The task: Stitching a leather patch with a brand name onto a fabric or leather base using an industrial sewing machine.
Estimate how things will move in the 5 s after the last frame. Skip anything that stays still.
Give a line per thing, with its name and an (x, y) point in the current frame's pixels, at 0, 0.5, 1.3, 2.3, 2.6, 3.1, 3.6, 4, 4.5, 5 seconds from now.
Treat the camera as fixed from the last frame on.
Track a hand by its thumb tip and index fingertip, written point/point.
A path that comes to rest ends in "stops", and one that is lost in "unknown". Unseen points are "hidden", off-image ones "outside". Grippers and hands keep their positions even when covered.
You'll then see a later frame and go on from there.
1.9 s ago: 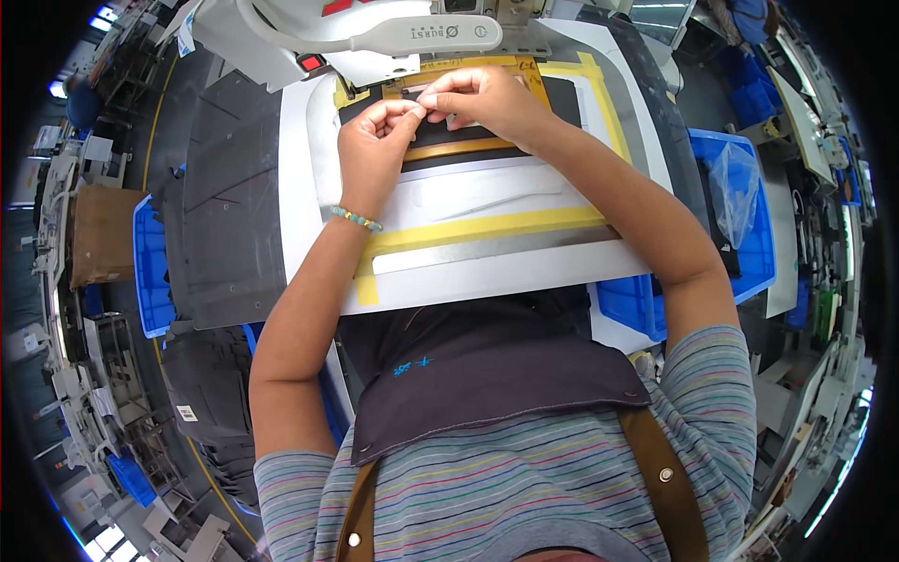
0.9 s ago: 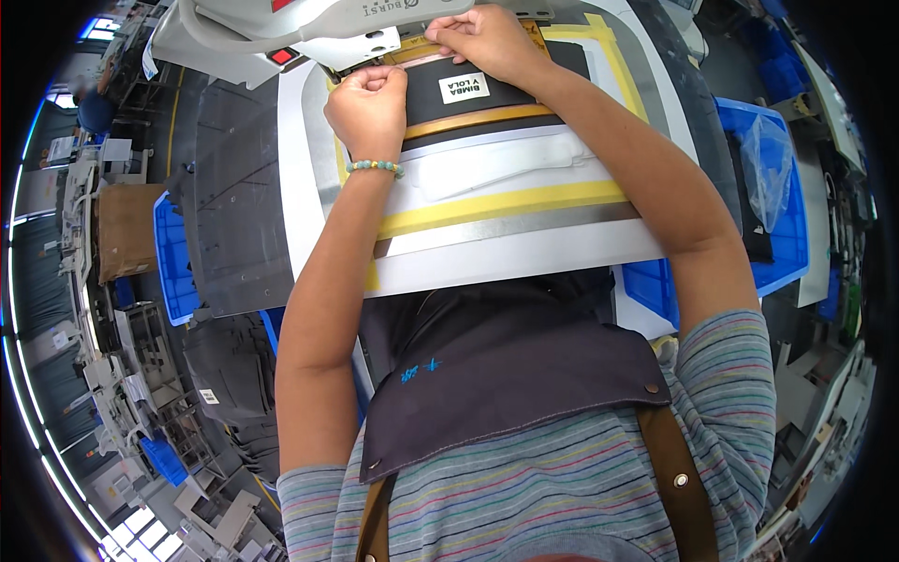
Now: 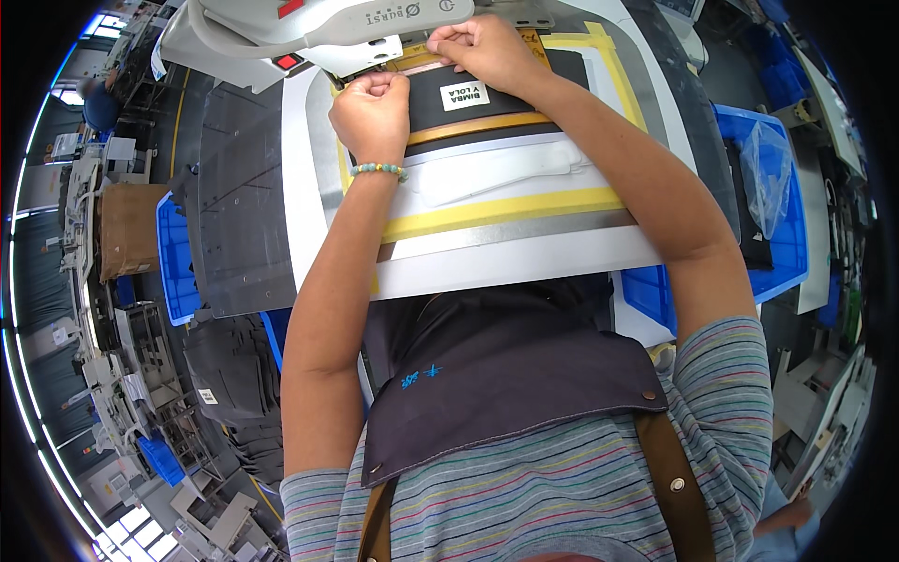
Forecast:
left hand: (399, 79)/(395, 83) (398, 80)/(393, 81) (397, 79)/(390, 78) (434, 146)/(444, 117) (438, 122)/(440, 105) (442, 124)/(443, 116) (400, 95)/(404, 85) (396, 96)/(401, 83) (383, 88)/(377, 91) (384, 82)/(374, 89)
right hand: (430, 46)/(428, 47) (404, 69)/(394, 62) (399, 67)/(394, 61) (474, 88)/(478, 86) (464, 128)/(471, 128) (414, 96)/(423, 108) (480, 148)/(489, 146) (430, 112)/(434, 106) (409, 62)/(405, 61) (405, 66)/(406, 66)

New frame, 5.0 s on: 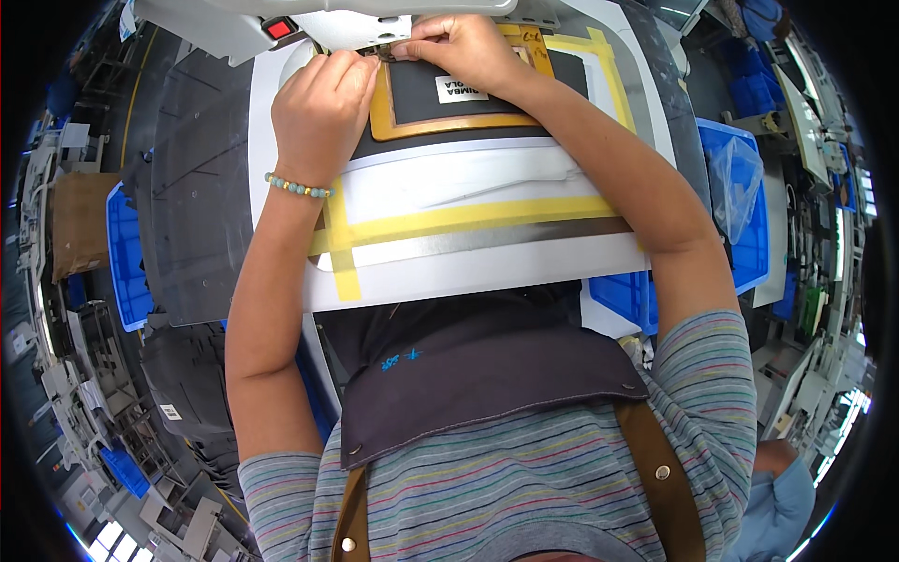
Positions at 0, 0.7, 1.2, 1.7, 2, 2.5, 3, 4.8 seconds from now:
left hand: (377, 66)/(365, 73) (374, 68)/(367, 65) (376, 64)/(367, 69) (361, 67)/(366, 58) (346, 74)/(351, 65) (345, 66)/(346, 57) (347, 74)/(348, 66) (387, 52)/(379, 54)
right hand: (398, 51)/(397, 50) (401, 66)/(395, 51) (398, 56)/(404, 49) (670, 37)/(685, 30) (640, 37)/(650, 36) (622, 20)/(634, 25) (628, 31)/(639, 32) (447, 36)/(443, 32)

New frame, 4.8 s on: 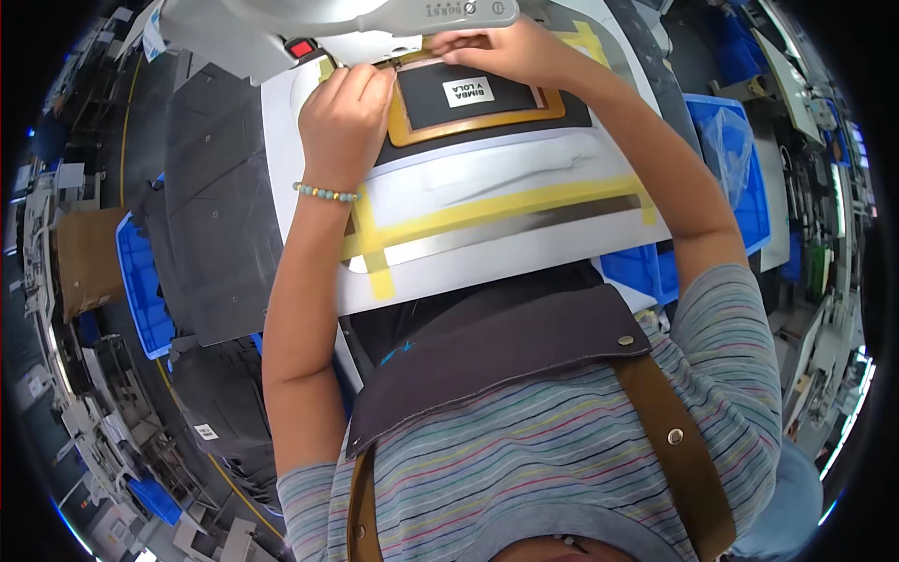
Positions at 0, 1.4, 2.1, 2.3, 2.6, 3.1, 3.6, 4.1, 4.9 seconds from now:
left hand: (393, 79)/(386, 82) (346, 108)/(347, 102) (329, 128)/(329, 120) (325, 129)/(327, 120) (334, 124)/(337, 114) (339, 120)/(342, 108) (355, 106)/(358, 98) (359, 142)/(360, 130) (366, 162)/(367, 151)
right hand: (447, 57)/(441, 51) (648, 13)/(658, 8) (622, 12)/(628, 9) (618, 11)/(620, 11) (617, 19)/(620, 18) outside outside outside outside

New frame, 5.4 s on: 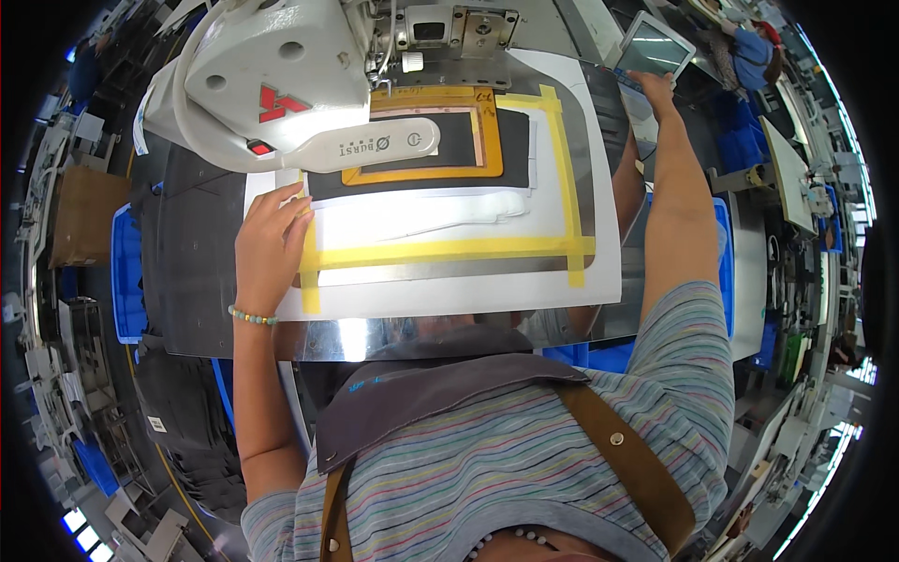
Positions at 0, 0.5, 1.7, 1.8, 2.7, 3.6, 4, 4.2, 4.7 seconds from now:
black fabric panel with white brand patch: (428, 152) (428, 152) (399, 142) (400, 146) (403, 148) (401, 154) (403, 174) (404, 179) (412, 176)
left hand: (306, 219)/(307, 204) (327, 230)/(331, 193) (342, 208)/(343, 176) (344, 210)/(346, 177) (338, 207)/(346, 178) (336, 211)/(342, 188) (342, 216)/(348, 196) (347, 216)/(353, 196) (378, 199)/(402, 173)
right hand: (624, 68)/(630, 67) (596, 96)/(606, 89) (415, 140)/(383, 138) (408, 147)/(374, 150) (406, 146)/(374, 150) (406, 147)/(379, 145) (403, 171)/(376, 171) (411, 175)/(387, 171) (480, 187)/(462, 162)

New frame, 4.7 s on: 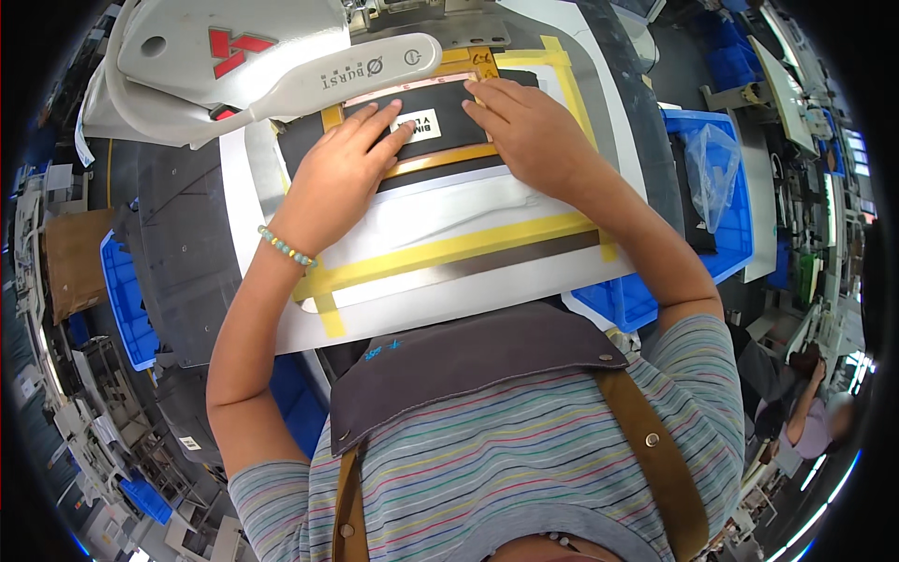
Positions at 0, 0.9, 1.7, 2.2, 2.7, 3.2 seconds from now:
black fabric panel with white brand patch: (417, 128) (413, 130) (347, 150) (314, 163) stops
left hand: (383, 159)/(407, 126) (412, 169)/(415, 131) (388, 178)/(389, 140) (361, 180)/(364, 143) (352, 171)/(350, 134) (349, 172)/(351, 131)
right hand: (497, 131)/(473, 106) (495, 128)/(466, 104) (426, 139)/(401, 116) (411, 128)/(404, 108) (402, 130)/(377, 113) (386, 126)/(361, 107)

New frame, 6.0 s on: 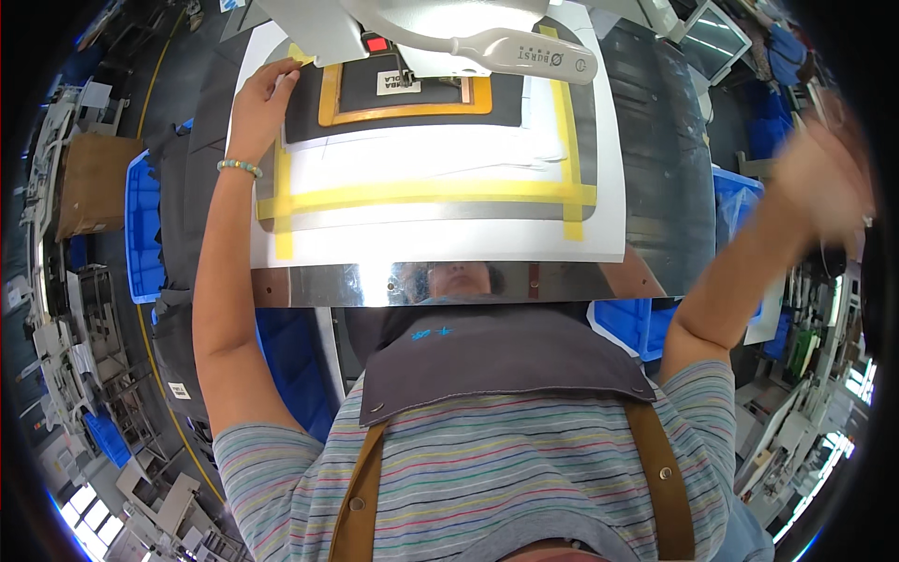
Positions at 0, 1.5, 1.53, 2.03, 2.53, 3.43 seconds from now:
black fabric panel with white brand patch: (400, 86) (319, 175) (313, 179) (305, 184) (232, 234) (209, 359)
left hand: (291, 79)/(291, 70) (228, 201)/(234, 188) (217, 214)/(220, 200) (244, 209)/(216, 198) (179, 274)/(171, 266) (186, 360)/(160, 357)
right hand: (793, 72)/(784, 51) (543, 186)/(559, 183) (534, 198)/(547, 192) (409, 208)/(383, 197) (433, 193)/(401, 190) (430, 206)/(410, 202)

